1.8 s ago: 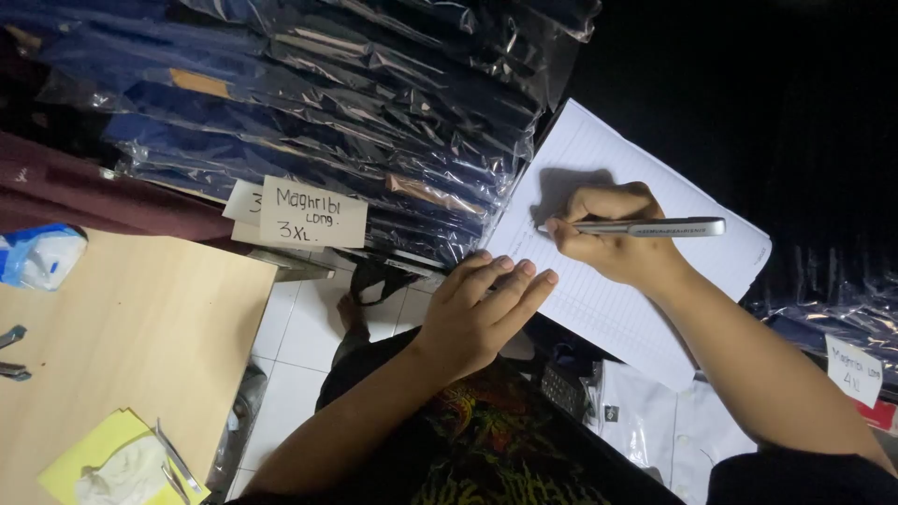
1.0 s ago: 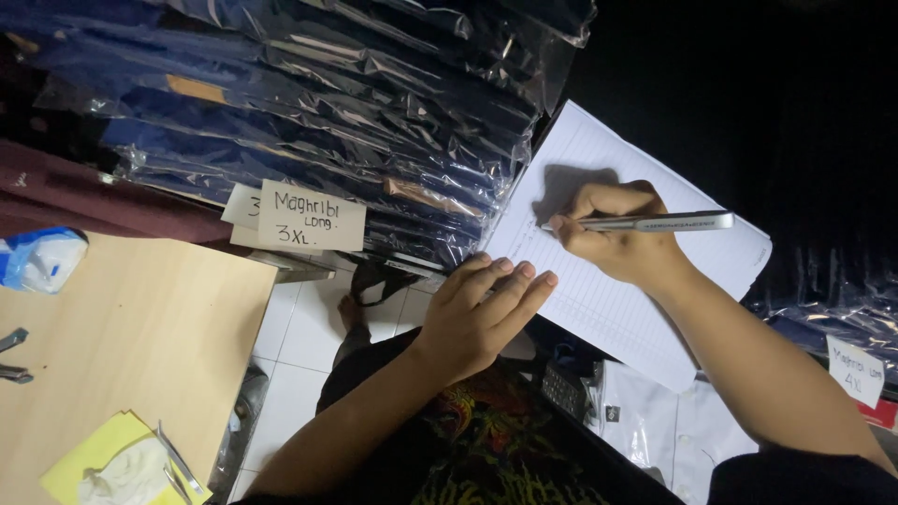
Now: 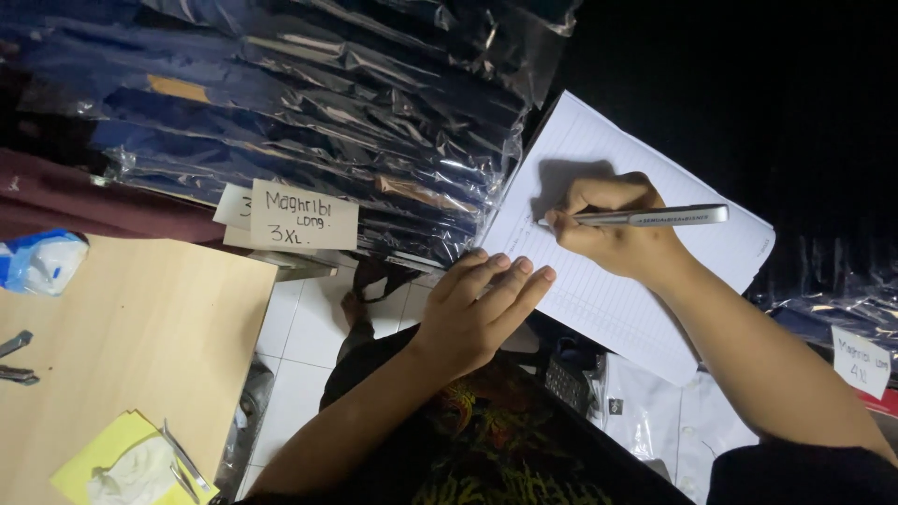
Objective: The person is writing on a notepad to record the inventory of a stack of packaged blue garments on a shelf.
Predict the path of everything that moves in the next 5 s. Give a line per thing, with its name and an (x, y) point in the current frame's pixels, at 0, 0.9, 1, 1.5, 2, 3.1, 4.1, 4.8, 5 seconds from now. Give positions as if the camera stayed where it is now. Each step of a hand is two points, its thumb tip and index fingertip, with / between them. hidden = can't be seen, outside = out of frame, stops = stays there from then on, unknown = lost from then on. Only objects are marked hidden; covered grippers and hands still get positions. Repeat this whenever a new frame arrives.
silver pen: (638, 217) (639, 211) (653, 208) (639, 206) (641, 204) (664, 186) (739, 242) (631, 459) (428, 406)
left hand: (523, 286)/(550, 273) (520, 288)/(549, 273) (520, 286)/(549, 273) (527, 285)/(548, 272) (527, 282)/(546, 272) (527, 279)/(552, 275) (534, 294)/(541, 296) (242, 308)/(196, 244) (198, 274)/(170, 212)
right hand: (537, 209)/(577, 238) (545, 205)/(579, 234) (560, 201)/(583, 218) (550, 200)/(574, 225) (546, 197)/(583, 223) (570, 186)/(589, 206) (667, 224)/(632, 207) (609, 387)/(592, 282) (411, 349)/(412, 321)

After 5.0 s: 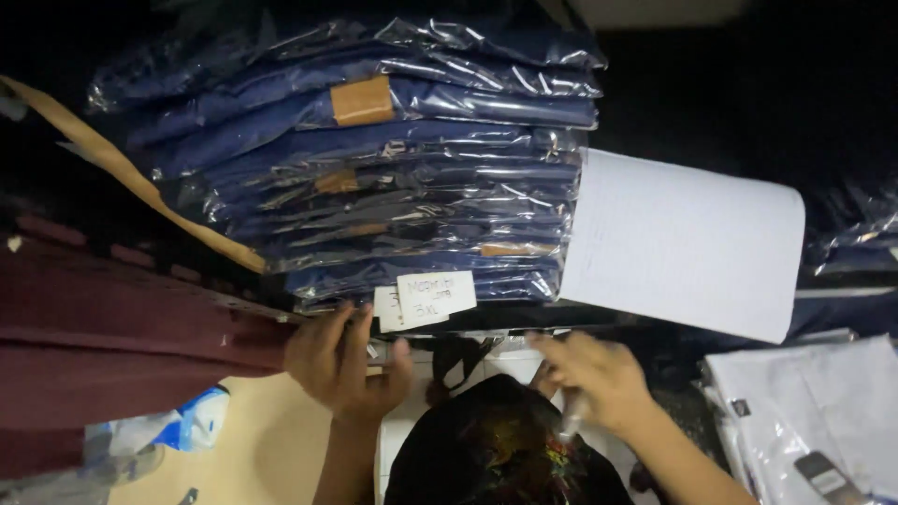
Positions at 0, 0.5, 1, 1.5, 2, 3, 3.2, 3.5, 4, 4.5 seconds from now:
silver pen: (574, 410) (499, 365) (495, 372) (490, 378) (486, 380) (490, 366) (494, 359) (481, 351) (487, 361) (484, 369)
left hand: (396, 343)/(368, 308) (390, 314)/(389, 294) (440, 343)/(403, 300) (452, 315)/(440, 287) (399, 350)/(396, 295) (389, 280)/(393, 282) (378, 278)/(387, 288) (383, 287)/(391, 287) (379, 280)/(389, 283) (394, 286)/(399, 273)
right hand: (539, 372)/(537, 343) (494, 342)/(495, 296) (494, 336)/(488, 303) (496, 351)/(494, 314) (497, 349)/(495, 318) (501, 343)/(490, 314) (511, 325)/(509, 303) (502, 331)/(492, 290) (508, 336)/(488, 301) (496, 340)/(484, 311)

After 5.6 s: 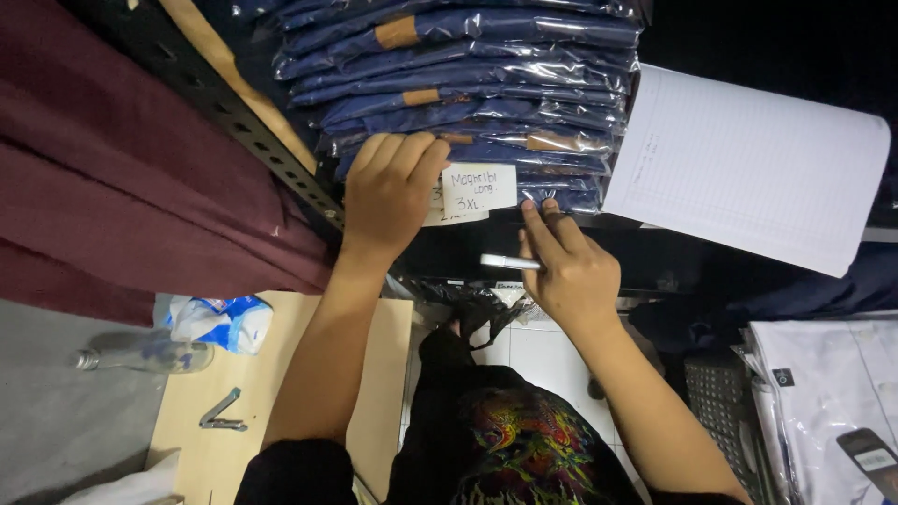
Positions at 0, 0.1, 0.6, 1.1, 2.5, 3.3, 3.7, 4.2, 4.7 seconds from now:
silver pen: (516, 264) (517, 264) (508, 243) (517, 258) (501, 247) stops
left hand: (450, 154)/(444, 146) (448, 152)/(442, 151) (447, 152)/(443, 155) (448, 159)/(444, 155) (437, 159)/(453, 152) (440, 164)/(457, 163) stops
right hand: (529, 234)/(521, 208) (528, 233)/(520, 206) (534, 242)/(499, 193) (521, 237)/(510, 206) (528, 240)/(498, 193) (526, 236)/(508, 205) stops

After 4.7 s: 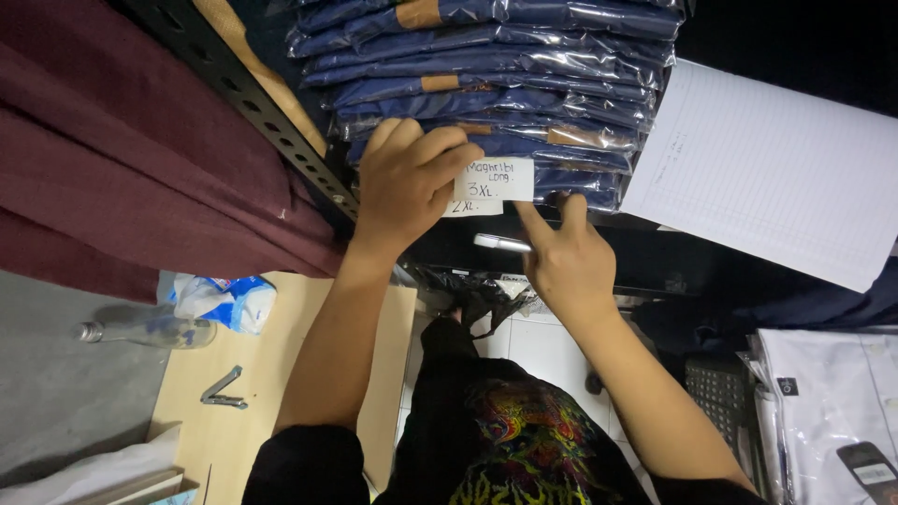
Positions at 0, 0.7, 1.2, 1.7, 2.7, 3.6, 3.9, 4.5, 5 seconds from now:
paper label 'Maghribi Long 3XL': (494, 180) (494, 176) (494, 177) (494, 180) (494, 180) (500, 153) (502, 155) (497, 174) (503, 143)
stack of plastic-wrapped blue garments: (495, 88) (495, 88) (495, 88) (495, 88) (495, 88) (495, 88) (495, 88) (495, 88) (511, 20)
left hand: (457, 159)/(479, 153) (454, 156)/(480, 155) (451, 153)/(485, 149) (457, 158)/(490, 142) (458, 158)/(485, 152) (467, 128)/(474, 127) (460, 129)/(476, 129) (448, 124)/(470, 125) (463, 79)/(484, 87)
right hand: (536, 230)/(521, 197) (535, 230)/(520, 195) (543, 227)/(519, 193) (541, 233)/(518, 195) (557, 230)/(527, 195) (564, 230)/(517, 182) (559, 235)/(518, 181) (557, 238)/(523, 191) (563, 230)/(518, 180)

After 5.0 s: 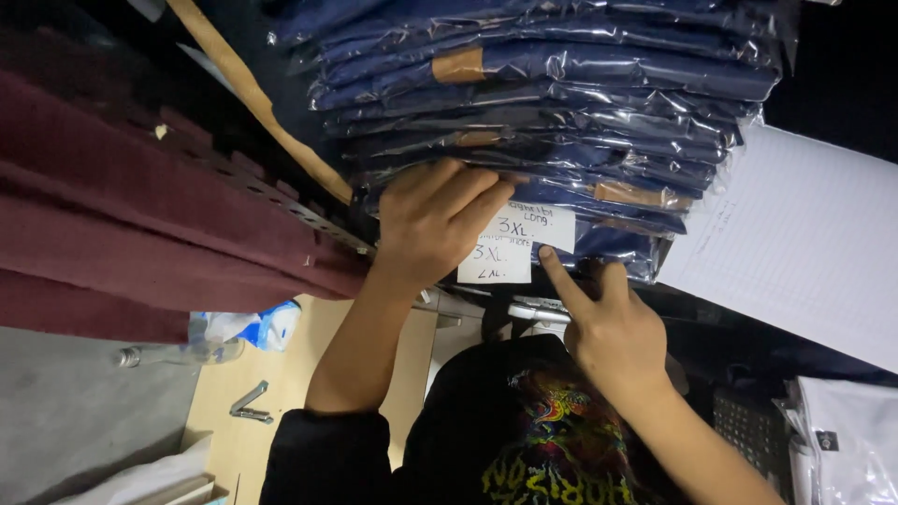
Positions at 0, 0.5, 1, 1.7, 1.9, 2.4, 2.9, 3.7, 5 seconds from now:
silver pen: (544, 314) (535, 310) (527, 291) (531, 292) (529, 294) (526, 296) (529, 297) (534, 305) (879, 193)
paper label 'Maghribi Long 3XL': (533, 224) (539, 200) (536, 195) (544, 189) (547, 189) (546, 191) (543, 195) (539, 199) (515, 248)
stack of plastic-wrapped blue garments: (547, 112) (548, 81) (547, 81) (550, 88) (552, 87) (552, 88) (551, 87) (548, 87) (527, 178)
left hand: (493, 175)/(515, 181) (476, 152)/(516, 154) (469, 142)/(513, 149) (510, 149)/(497, 166) (514, 155)/(499, 168) (493, 138)/(493, 172) (511, 149)/(493, 167) (491, 143)/(496, 171) (745, 317)/(768, 302)
right hand: (593, 302)/(547, 253) (571, 298)/(542, 254) (547, 277)/(533, 251) (541, 263)/(526, 237) (542, 263)/(527, 240) (529, 274)/(525, 236) (526, 274)/(530, 233) (543, 278)/(527, 247) (790, 208)/(804, 177)

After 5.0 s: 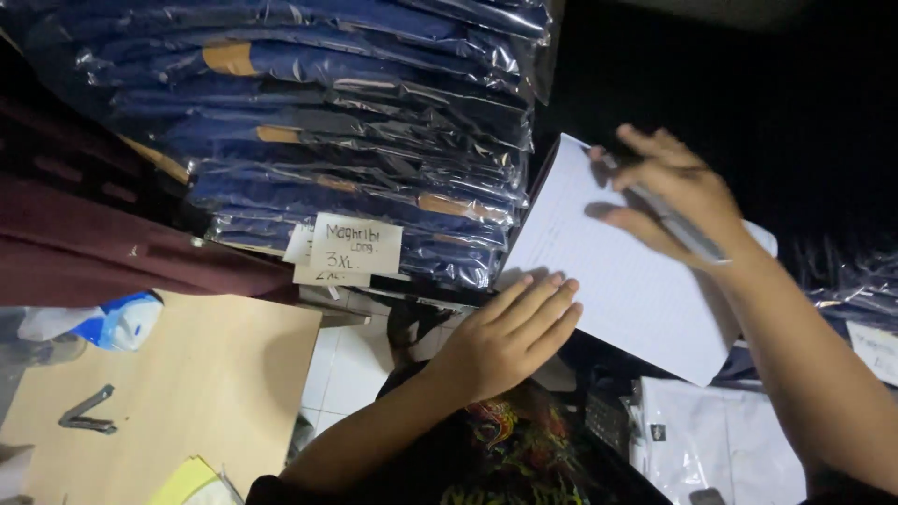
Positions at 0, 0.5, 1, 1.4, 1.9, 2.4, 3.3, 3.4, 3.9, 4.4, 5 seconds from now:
silver pen: (666, 213) (666, 253) (655, 212) (650, 222) stops
white lined notepad: (634, 260) (639, 283) (632, 282) (631, 276) stops
left hand: (562, 320)/(577, 306) (570, 306)/(579, 296) (567, 303)/(575, 292) (551, 293)/(569, 270) (560, 282)/(568, 268) (552, 291)/(569, 272) (545, 295)/(570, 269) (547, 295)/(571, 269) stops
right hand: (604, 221)/(616, 194) (617, 235)/(609, 231) (598, 212)/(571, 229) (574, 242)/(571, 231) (560, 232)/(581, 241) (559, 231)/(581, 243) (564, 229)/(589, 241) (562, 230)/(587, 241) stops

